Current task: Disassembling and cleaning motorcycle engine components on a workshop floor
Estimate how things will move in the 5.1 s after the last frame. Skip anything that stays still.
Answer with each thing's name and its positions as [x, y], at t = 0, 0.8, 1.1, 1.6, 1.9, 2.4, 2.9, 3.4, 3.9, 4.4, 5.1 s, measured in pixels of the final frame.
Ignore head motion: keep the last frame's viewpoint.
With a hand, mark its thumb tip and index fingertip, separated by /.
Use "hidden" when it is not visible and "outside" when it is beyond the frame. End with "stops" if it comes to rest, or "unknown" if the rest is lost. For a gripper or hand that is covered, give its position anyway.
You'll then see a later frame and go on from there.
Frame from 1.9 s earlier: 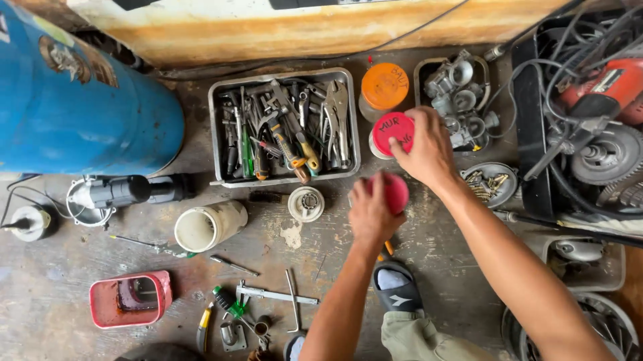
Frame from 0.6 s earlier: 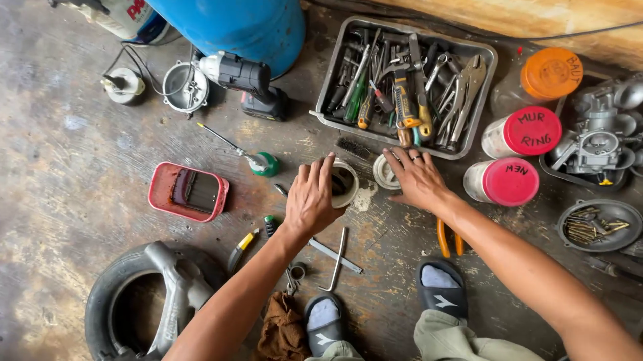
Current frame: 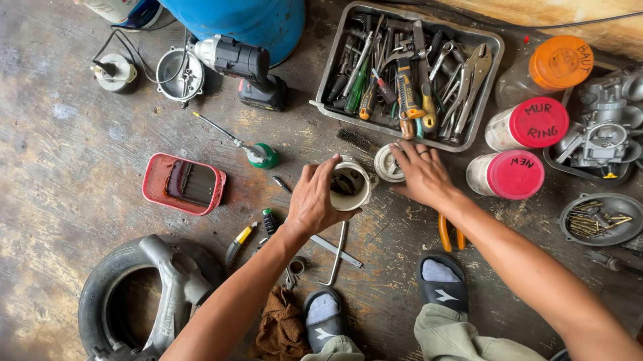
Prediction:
white plastic jar: [349, 186] [341, 198] [340, 197] [338, 192] [341, 194] [352, 202] [356, 200] [354, 196] [351, 199] [355, 197] [381, 193]
round white jar lid: [392, 162] [346, 190] [346, 192] [343, 189] [346, 193] [397, 166] [394, 200] [402, 196] stops
left hand: [357, 210]/[335, 152] [349, 218]/[331, 168] [348, 214]/[331, 168] [342, 210]/[329, 167] [343, 215]/[328, 162] [351, 226]/[339, 174] [358, 226]/[342, 177] [361, 219]/[342, 180] [350, 218]/[332, 185] [347, 212]/[337, 183] [372, 227]/[384, 174]
right hand: [395, 189]/[391, 146] [365, 204]/[338, 166] [368, 205]/[335, 174] [342, 210]/[335, 158] [355, 214]/[335, 160] [402, 197]/[399, 137] [392, 223]/[387, 175] [357, 236]/[357, 208] [359, 235]/[344, 215] [354, 235]/[345, 217] [388, 214]/[385, 215]

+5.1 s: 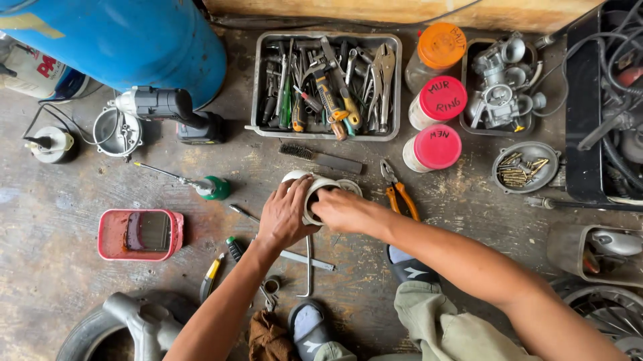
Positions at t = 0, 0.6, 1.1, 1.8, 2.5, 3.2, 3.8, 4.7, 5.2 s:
white plastic jar: [313, 195] [320, 196] [324, 199] [313, 198] [317, 201] [303, 204] [285, 192] [275, 169] [317, 187]
small silver metal engine part: hidden hidden hidden hidden [323, 213] [352, 170] [330, 166] [288, 69] [302, 116]
left hand: [315, 228]/[311, 176] [321, 230]/[322, 180] [324, 229]/[328, 182] [318, 228]/[318, 180] [317, 232]/[312, 184] [308, 230]/[288, 186] [307, 223]/[258, 184] [312, 193]/[237, 176] [331, 218]/[285, 155]
right hand: [328, 213]/[327, 214] [327, 204]/[332, 208] [330, 206]/[334, 206] [341, 213]/[344, 209] [341, 222]/[334, 217] [382, 190]/[364, 175] [338, 168]/[339, 163] [293, 96]/[309, 103] [294, 120]/[321, 124]

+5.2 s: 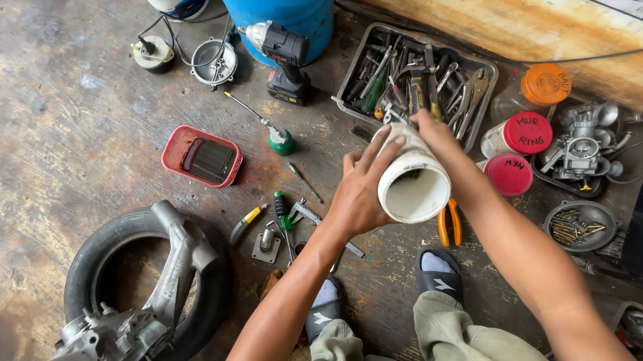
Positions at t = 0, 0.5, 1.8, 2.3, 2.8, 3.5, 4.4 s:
white plastic jar: [411, 175] [423, 164] [421, 170] [421, 164] [419, 165] [412, 179] [369, 189]
small silver metal engine part: [400, 116] [421, 101] [424, 95] [410, 108] [404, 109] [410, 127] [368, 187]
left hand: [408, 211]/[399, 136] [446, 198]/[373, 151] [426, 195]/[368, 145] [427, 186]/[375, 139] [427, 185]/[374, 142] [401, 200]/[374, 151] [372, 214]/[346, 174]
right hand: [397, 116]/[408, 131] [447, 116]/[443, 124] [437, 97]/[437, 101] [417, 116]/[412, 127] [412, 112]/[408, 124] [405, 131]/[423, 121] [369, 196]/[362, 176]

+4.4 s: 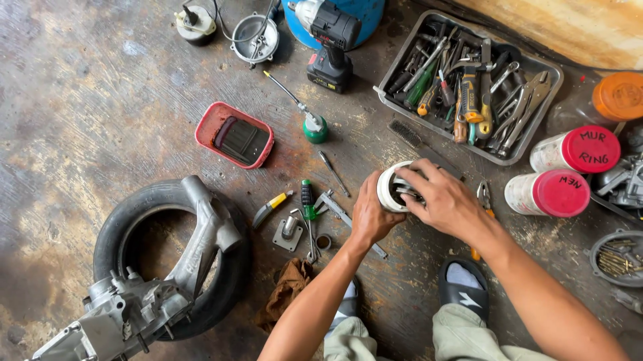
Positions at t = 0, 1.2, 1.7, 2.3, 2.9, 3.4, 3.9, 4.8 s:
white plastic jar: [398, 187] [436, 179] [436, 179] [436, 179] [436, 179] hidden hidden hidden
left hand: [404, 213]/[381, 170] [418, 217]/[395, 215] unknown
right hand: [406, 195]/[400, 174] [544, 145]/[537, 132] unknown

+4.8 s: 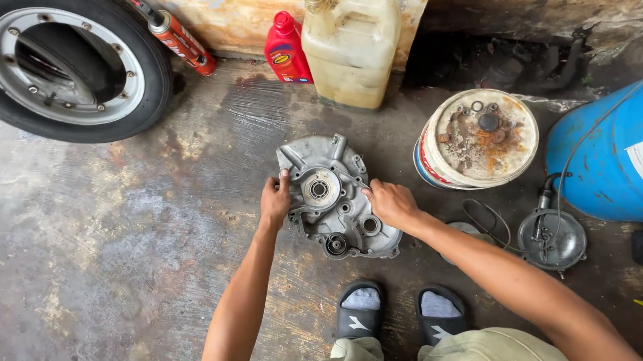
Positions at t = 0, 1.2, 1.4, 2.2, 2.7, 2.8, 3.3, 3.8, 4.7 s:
rust-stained white bucket lid: [486, 134] [486, 134] [498, 133] [495, 125] [490, 126] [489, 126] [501, 133] [504, 131] [474, 117]
left hand: [286, 171]/[287, 183] [400, 144]/[395, 142] [439, 110]/[436, 102] [435, 108]/[433, 104] [438, 112]/[432, 106] [438, 112]/[430, 105] [444, 121]/[431, 118] [443, 118]/[432, 115] [407, 104]/[401, 100]
right hand: [367, 192]/[377, 196] [477, 176]/[483, 177] [540, 114]/[536, 108] [486, 96]/[492, 93] [504, 118]/[507, 116] [506, 121]/[513, 119] [545, 122]/[547, 109] [532, 131]/[536, 124] [543, 110]/[532, 109]

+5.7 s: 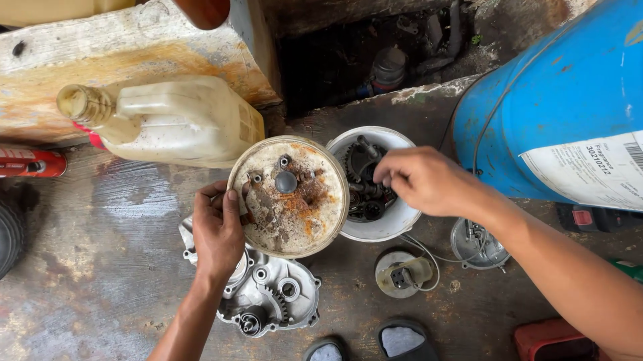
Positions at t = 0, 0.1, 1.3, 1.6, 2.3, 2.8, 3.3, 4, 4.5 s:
rust-stained white bucket lid: [288, 197] [288, 196] [280, 207] [276, 211] [279, 211] [338, 183] [353, 185] [347, 273] [347, 273]
black rubber bushing: hidden hidden hidden hidden [363, 199] [420, 225] [416, 258] [396, 322] outside
left hand: [231, 194]/[227, 186] [233, 194]/[229, 186] [218, 203]/[216, 198] [210, 208]/[210, 202] [214, 208]/[214, 203] [276, 167]/[274, 165] [302, 167]/[296, 163] [382, 341]/[396, 279] [379, 360]/[399, 334]
right hand: [397, 179]/[379, 187] [394, 194]/[381, 204] [363, 201]/[360, 194] [362, 199]/[359, 194] [370, 204]/[373, 200] [451, 224]/[428, 224] [448, 277]/[434, 275] [407, 353]/[423, 306] outside

